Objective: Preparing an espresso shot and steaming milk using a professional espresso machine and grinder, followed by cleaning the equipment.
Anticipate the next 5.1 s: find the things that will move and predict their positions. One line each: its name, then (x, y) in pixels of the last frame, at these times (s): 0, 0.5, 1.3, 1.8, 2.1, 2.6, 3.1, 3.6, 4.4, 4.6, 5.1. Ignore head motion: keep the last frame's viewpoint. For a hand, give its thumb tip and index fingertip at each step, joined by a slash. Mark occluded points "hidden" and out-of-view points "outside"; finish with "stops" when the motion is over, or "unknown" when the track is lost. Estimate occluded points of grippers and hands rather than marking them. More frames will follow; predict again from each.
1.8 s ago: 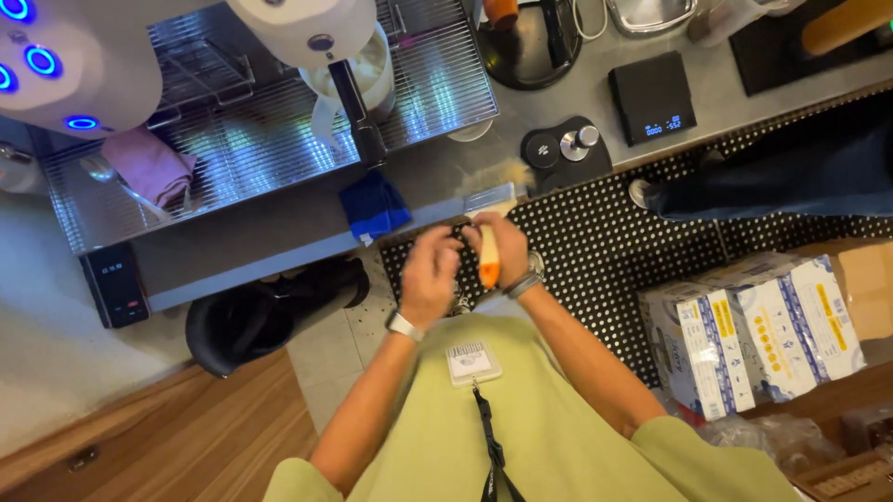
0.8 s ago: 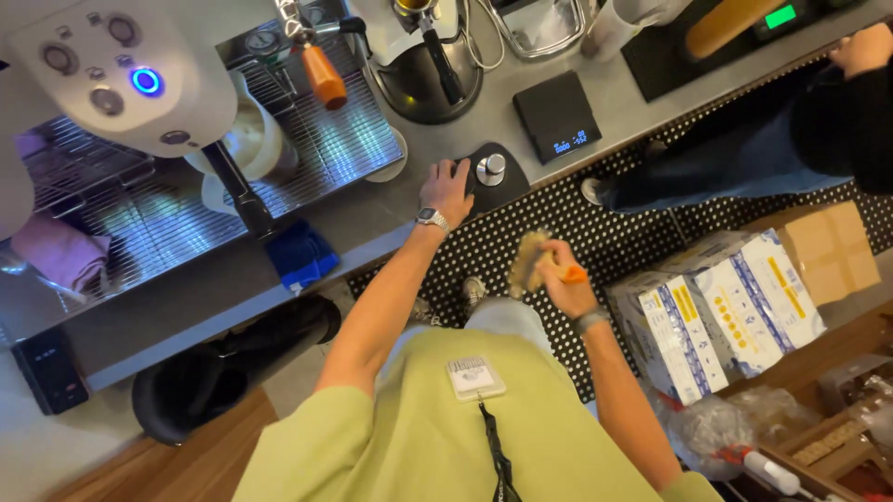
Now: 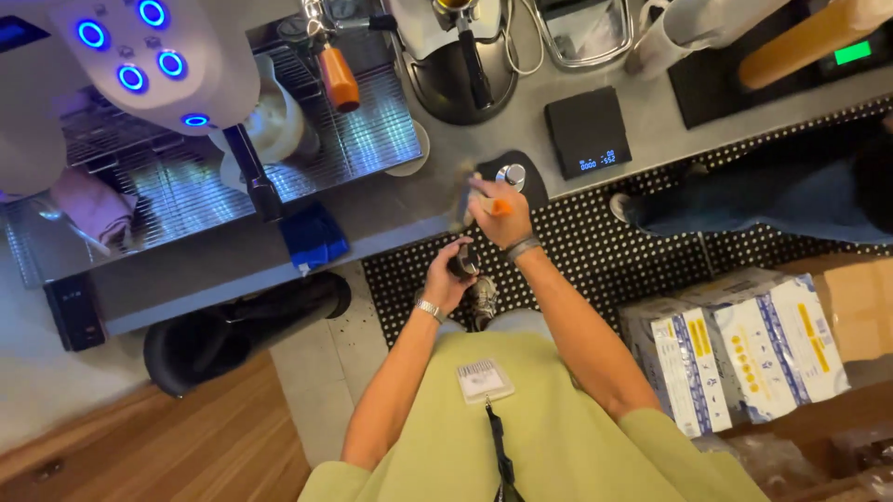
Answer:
wooden brush with orange tip: (476, 201) (515, 223) (543, 180) (559, 223) (483, 235) (302, 200) hidden hidden hidden hidden hidden
round black coffee distributor: (462, 262) (466, 254) (472, 178) (466, 184) stops
steel portafilter with black handle: (466, 46) (466, 46) (466, 46) (466, 46) (466, 46) hidden hidden hidden (452, 25) (457, 24) (599, 83)
left hand: (460, 244)/(470, 240) (464, 233)/(475, 231) (496, 209)/(484, 166) (501, 223)/(485, 172) (422, 234)/(433, 227) (263, 213)/(263, 210) (291, 250)/(283, 240) (453, 200)/(450, 188) (463, 23)/(445, 43) (472, 37)/(451, 53) (594, 106)/(576, 89)
right hand: (470, 197)/(468, 180) (518, 216)/(512, 203) (543, 169)/(543, 162) (557, 201)/(560, 196) (491, 222)/(480, 210) (342, 258)/(342, 252) (389, 257)/(385, 262) (458, 216)/(454, 212) (585, 197)/(577, 203) (587, 181)/(580, 185) (666, 66)/(646, 60)

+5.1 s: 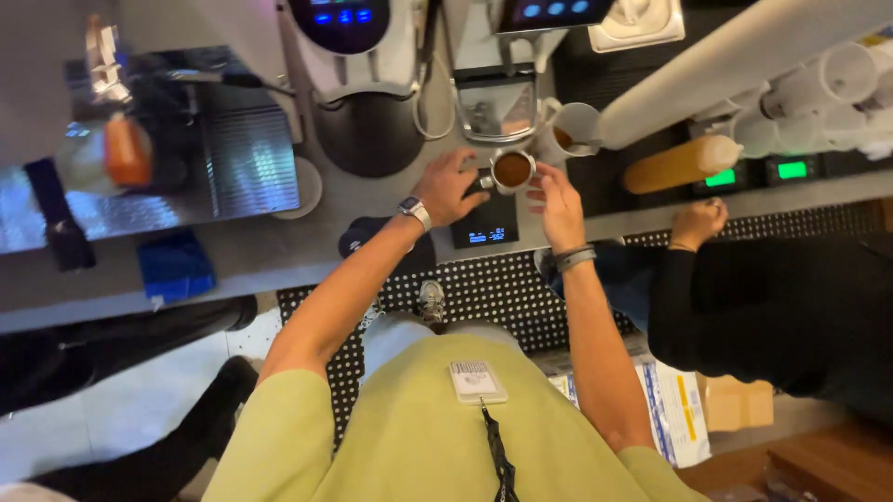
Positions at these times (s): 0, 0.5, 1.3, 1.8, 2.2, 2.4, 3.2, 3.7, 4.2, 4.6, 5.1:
steel portafilter with black handle: (491, 177) (501, 192) (502, 191) (363, 111) (351, 92) (350, 89) (354, 90) (349, 103) (491, 192) stops
left hand: (488, 195)/(475, 174) (490, 182)/(473, 157) (497, 203)/(479, 187) (371, 130)/(350, 131) (359, 111)/(339, 112) (357, 107)/(339, 111) (361, 106)/(343, 107) (357, 120)/(334, 118) (484, 205)/(471, 187) (483, 197)/(474, 163) (471, 187)/(461, 172)
right hand: (547, 177)/(535, 166) (558, 216)/(557, 201) (541, 249)/(556, 220) (392, 52)/outside (339, 17)/outside (339, 17)/outside (367, 37)/outside (437, 162)/(435, 106) (553, 188)/(535, 177) (547, 207)/(537, 196) (524, 262)/(537, 232)

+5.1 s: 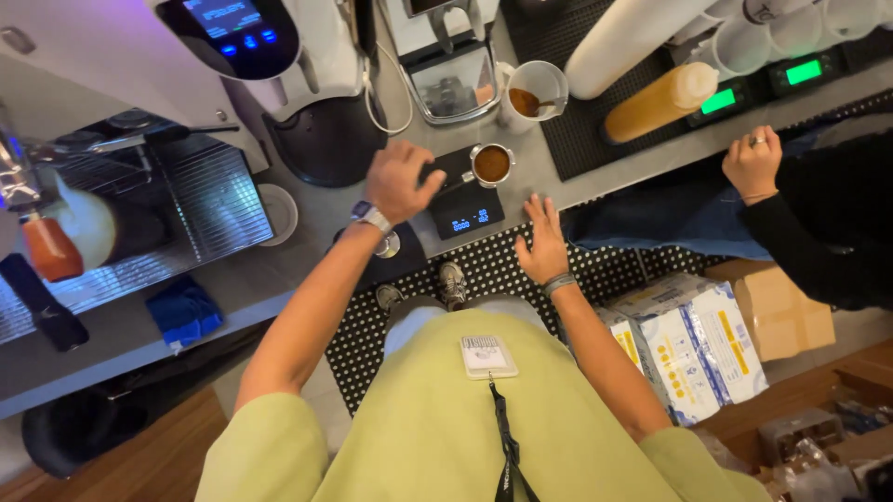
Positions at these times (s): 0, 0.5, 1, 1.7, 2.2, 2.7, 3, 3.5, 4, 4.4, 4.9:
steel portafilter with black handle: (467, 176) (450, 201) (381, 345) (377, 311) (378, 314) (380, 304) (375, 309) (372, 309) (375, 308) stops
shiny steel tamper: (388, 245) hidden hidden (376, 251) (390, 263) (388, 270) (380, 280) (366, 283) (366, 285) (372, 280) (356, 291)
left hand: (442, 174)/(429, 161) (451, 219)/(434, 202) (389, 363)/(379, 349) (383, 318)/(376, 320) (385, 337)/(383, 318) (385, 324)/(383, 312) (375, 325)/(377, 313) (376, 328)/(377, 318) (379, 325)/(381, 315) (384, 322)/(386, 313) (388, 318)/(388, 317)
right hand: (519, 236)/(525, 203) (502, 239)/(499, 209) (344, 252)/(304, 309) (361, 251)/(364, 237) (390, 273)/(397, 259) (386, 275)/(392, 261) (385, 290)/(396, 270) (375, 292)/(363, 265) (376, 286)/(369, 284) (391, 282)/(385, 269) (361, 292)/(359, 278)

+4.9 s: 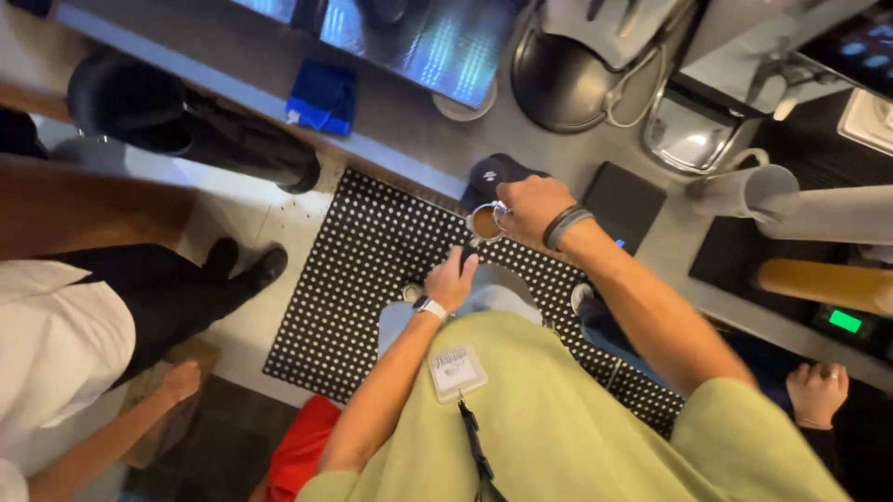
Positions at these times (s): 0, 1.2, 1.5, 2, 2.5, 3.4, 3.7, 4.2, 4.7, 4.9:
steel portafilter with black handle: (473, 243) outside outside hidden hidden outside stops
shiny steel tamper: (504, 213) (523, 203) stops
left hand: (474, 256)/(465, 255) outside outside outside outside outside outside outside outside outside
right hand: (503, 218)/(506, 205) outside outside outside outside (337, 128)/(331, 124) (308, 133)/(304, 135) (305, 108)/(307, 109) outside outside

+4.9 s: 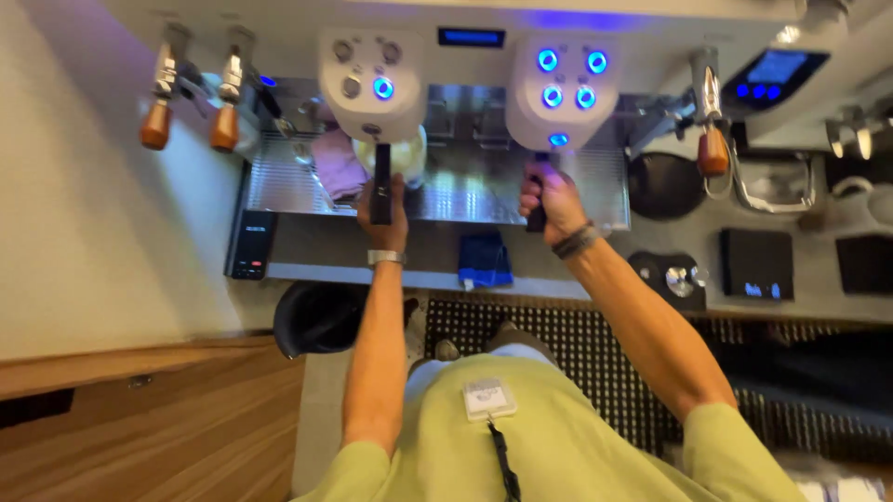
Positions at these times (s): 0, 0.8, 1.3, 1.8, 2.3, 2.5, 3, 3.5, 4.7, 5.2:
steel portafilter with black handle: (539, 188) (476, 287) (515, 293) (537, 286) (535, 289) (533, 289) (480, 352) (318, 323) (375, 349) (434, 352)
left hand: (401, 176)/(393, 186) (414, 247)/(398, 241) (468, 252)/(465, 251) (561, 152)/(547, 118) (552, 148)/(533, 113) (555, 146)/(534, 114) (468, 327)/(451, 301) (289, 349)/(279, 344) (278, 266)/(250, 253) (398, 319)/(395, 325)
right hand: (526, 161)/(538, 179) (468, 311)/(475, 324) (500, 315)/(506, 325) (519, 308)/(531, 318) (519, 309)/(529, 318) (521, 310)/(531, 317) (471, 330)/(468, 340) (332, 338)/(343, 320) (380, 364)/(377, 370) (448, 354)/(428, 374)

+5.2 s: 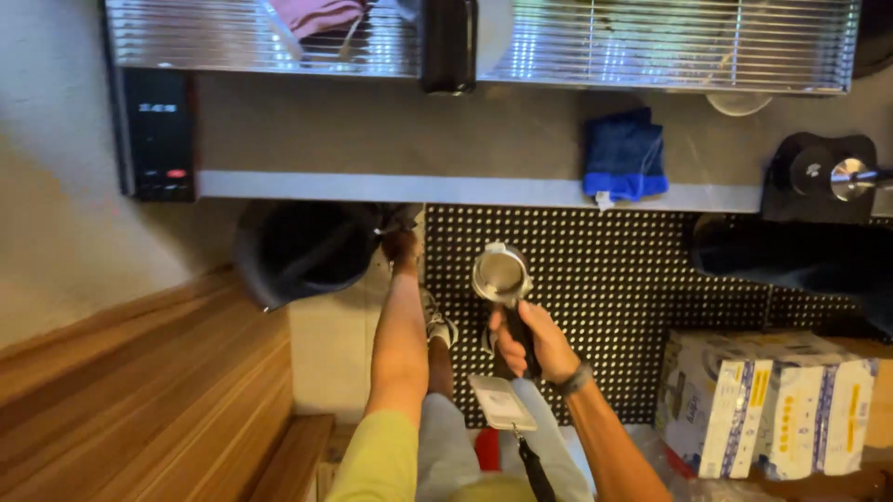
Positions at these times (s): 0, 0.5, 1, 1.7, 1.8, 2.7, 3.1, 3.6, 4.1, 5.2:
steel portafilter with black handle: (509, 301) (510, 277) (472, 284) (461, 316) (457, 304) (326, 246) (330, 249) (416, 326) (470, 345) (480, 319)
dark grey cleaning cloth: (399, 227) (430, 296) (446, 297) (417, 317) (409, 303) (380, 332) (387, 331) (412, 326) (415, 345) (429, 307)
left hand: (407, 226)/(403, 234) (387, 287)/(379, 281) (427, 293)/(410, 279) (468, 339)/(404, 294) (436, 319)/(392, 283) (358, 334)/(352, 322) (370, 336)/(374, 327) (380, 339)/(374, 330) (462, 371)/(425, 313) (485, 328)/(450, 267)
right hand: (523, 298)/(490, 324) (518, 276)/(504, 300) (474, 296)/(487, 286) (458, 336)/(451, 346) (458, 327)/(472, 320) (331, 266)/(346, 251) (332, 270)/(350, 259) (432, 330)/(400, 346) (468, 354)/(462, 375) (479, 332)/(464, 341)

